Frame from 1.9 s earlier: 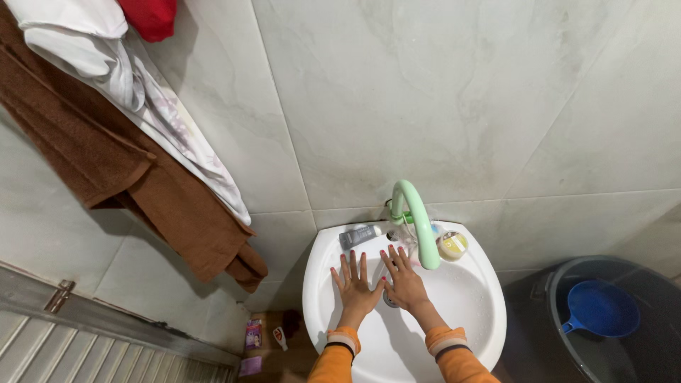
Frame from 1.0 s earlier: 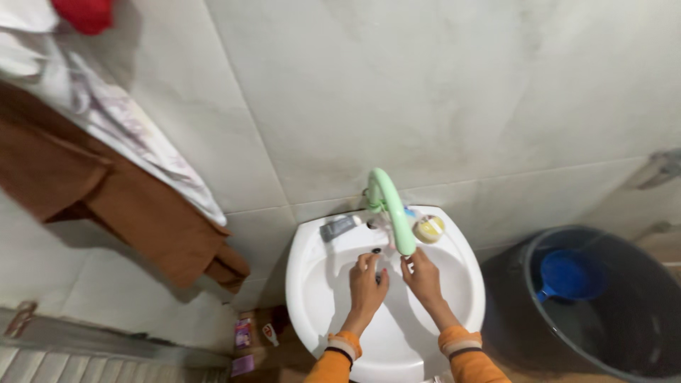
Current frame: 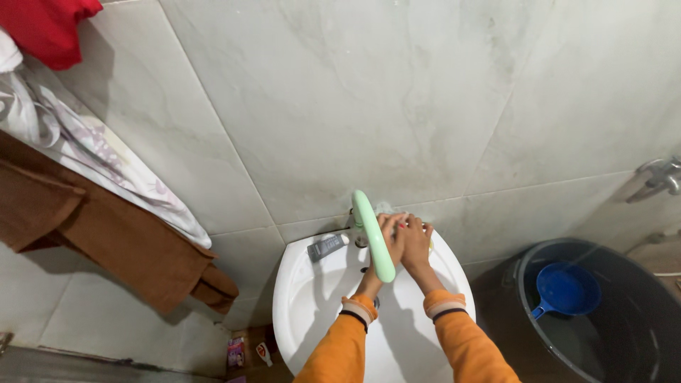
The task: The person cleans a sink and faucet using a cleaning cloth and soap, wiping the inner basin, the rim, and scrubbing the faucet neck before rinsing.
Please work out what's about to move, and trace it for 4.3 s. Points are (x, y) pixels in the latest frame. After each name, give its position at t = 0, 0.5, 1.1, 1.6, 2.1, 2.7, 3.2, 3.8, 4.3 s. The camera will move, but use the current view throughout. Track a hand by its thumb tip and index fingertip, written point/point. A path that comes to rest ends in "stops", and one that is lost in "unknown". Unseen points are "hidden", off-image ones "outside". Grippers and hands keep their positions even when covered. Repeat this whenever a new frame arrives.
white and pink mesh sponge: (421, 225) (466, 220) (605, 353) outside outside outside outside outside outside
left hand: (402, 226)/(405, 215) (447, 231)/(449, 230) (586, 340)/(591, 345) outside outside outside outside outside outside
right hand: (396, 234)/(398, 225) (462, 246)/(481, 242) (653, 379)/(659, 358) outside unknown

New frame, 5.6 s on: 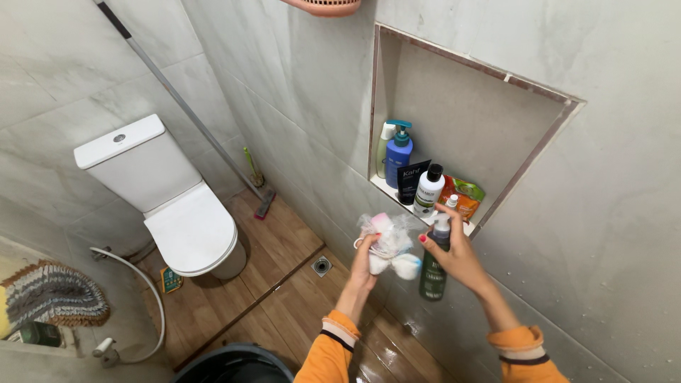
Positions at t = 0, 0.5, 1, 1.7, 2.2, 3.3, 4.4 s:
white and pink mesh sponge: (388, 243) (388, 248) (392, 250) (370, 252) (292, 300) outside outside
dark green pump bottle: (434, 263) (445, 237) (456, 223) (453, 220) (453, 220) hidden hidden
left hand: (377, 234)/(382, 225) (375, 241)/(378, 228) (379, 242)/(381, 231) (359, 245)/(361, 233) (268, 299)/(278, 282) outside outside
right hand: (421, 241)/(437, 206) (440, 206)/(453, 197) (443, 215)/(450, 190) (399, 231)/(400, 214) (295, 317)/(281, 278) outside outside

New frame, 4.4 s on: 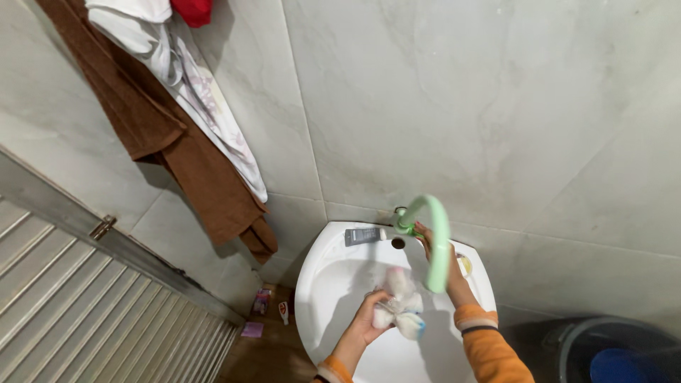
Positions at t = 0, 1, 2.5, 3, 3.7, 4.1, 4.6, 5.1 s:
white and pink mesh sponge: (400, 303) (416, 317) (398, 304) (405, 300) (404, 308) (402, 304) (396, 299) (398, 306)
green gooseneck faucet: (436, 226) (413, 234) (419, 231) stops
left hand: (388, 296)/(394, 288) (391, 300)/(398, 290) (395, 282)/(392, 272) (425, 306)/(397, 282) (395, 294)/(400, 282) (379, 285)/(380, 289) (420, 311)/(409, 298) (467, 369)/(460, 371)
right hand: (419, 240)/(417, 228) (418, 211)/(395, 217) (388, 292)/(386, 293) (411, 283)/(394, 282) (397, 298)/(393, 290) (399, 290)/(394, 291) (395, 276)/(394, 283) (399, 262)/(399, 265)

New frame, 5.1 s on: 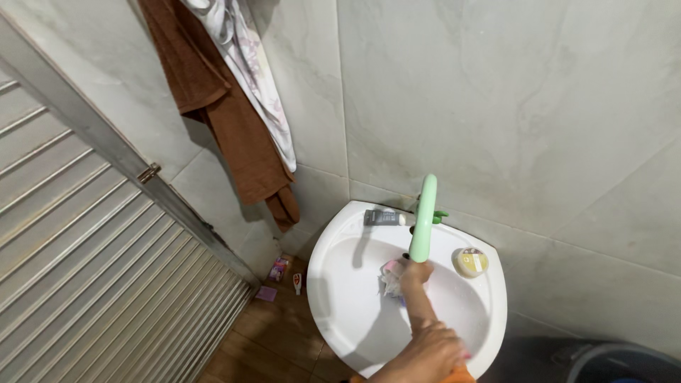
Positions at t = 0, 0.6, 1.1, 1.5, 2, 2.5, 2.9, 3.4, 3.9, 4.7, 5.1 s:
white and pink mesh sponge: (395, 280) (395, 280) (395, 280) (397, 272) (367, 271) (342, 289) (335, 283) (329, 282) (368, 265) (342, 218) (332, 221)
left hand: (459, 358)/(452, 358) (370, 238)/(384, 244) (330, 207)/(334, 209) (331, 217)/(329, 217) (345, 228)/(337, 221) (352, 255)/(353, 224) (349, 256)/(354, 223) (347, 249)/(350, 224) (347, 248)/(349, 225) (299, 221)/(315, 216) (294, 225)/(307, 224)
right hand: (409, 250)/(409, 254) (394, 249)/(394, 245) (335, 312)/(333, 312) (393, 294)/(388, 272) (362, 284)/(361, 272) (346, 313)/(351, 309) (362, 316)/(368, 301) (337, 309)/(340, 298) (345, 275)/(362, 270) (332, 228)/(342, 224) (326, 237)/(334, 230)

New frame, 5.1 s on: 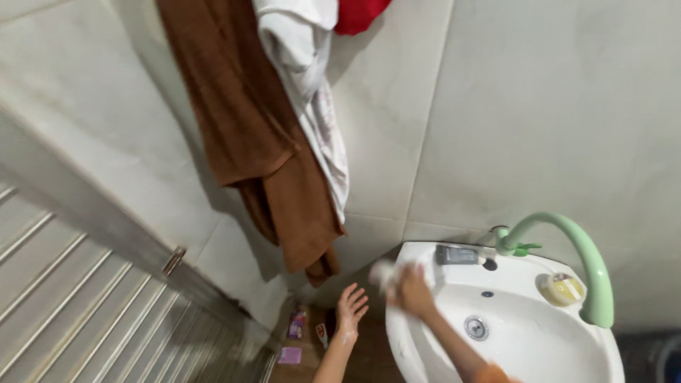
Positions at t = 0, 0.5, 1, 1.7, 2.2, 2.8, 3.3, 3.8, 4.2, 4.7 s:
white and pink mesh sponge: (392, 276) outside (428, 369) (549, 342) (492, 342) (483, 357) (495, 337) (484, 333) (496, 354) (485, 343)
left hand: (344, 287)/(354, 281) (384, 291)/(376, 278) (417, 317)/(420, 283) (413, 314)/(418, 279) (417, 303)/(416, 276) (420, 301)/(417, 273) stops
right hand: (388, 295)/(393, 283) outside/(420, 382) outside (527, 356)/(534, 333) (485, 359)/(486, 350) (484, 370)/(474, 346) (488, 352)/(481, 327) (472, 347)/(466, 327) (485, 361)/(485, 339) (474, 348)/(466, 326)

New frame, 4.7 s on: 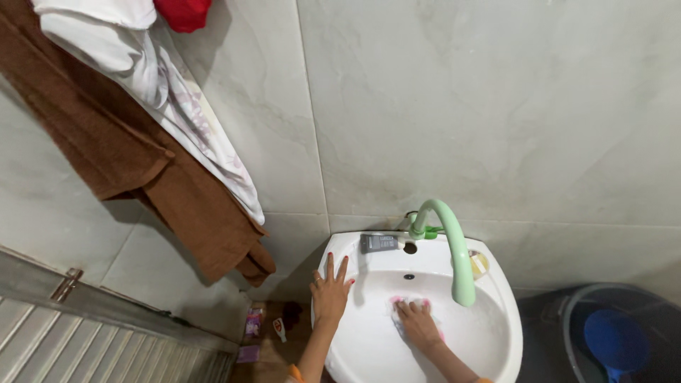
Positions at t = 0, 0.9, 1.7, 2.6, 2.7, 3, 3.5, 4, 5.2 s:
white and pink mesh sponge: (410, 313) (418, 320) (416, 312) (399, 296) (410, 261) (349, 243) (341, 248) (412, 236) (441, 323)
gray tube with white cap: (380, 244) (380, 244) (380, 244) (387, 243) (381, 239) (325, 252) (313, 255) (297, 263) (401, 308)
left hand: (353, 280)/(345, 255) (352, 280)/(344, 256) (352, 281)/(343, 255) (390, 256)/(385, 233) (377, 252)/(372, 234) (334, 257)/(319, 250) (328, 255)/(311, 253) (305, 260)/(293, 262) (334, 255)/(341, 253)
right hand: (405, 318)/(397, 299) (409, 325)/(413, 306) (407, 317)/(404, 302) (401, 312)/(404, 287) (406, 287)/(412, 264) (336, 262)/(340, 237) (330, 256)/(332, 235) (399, 245)/(411, 236) (440, 292)/(442, 289)

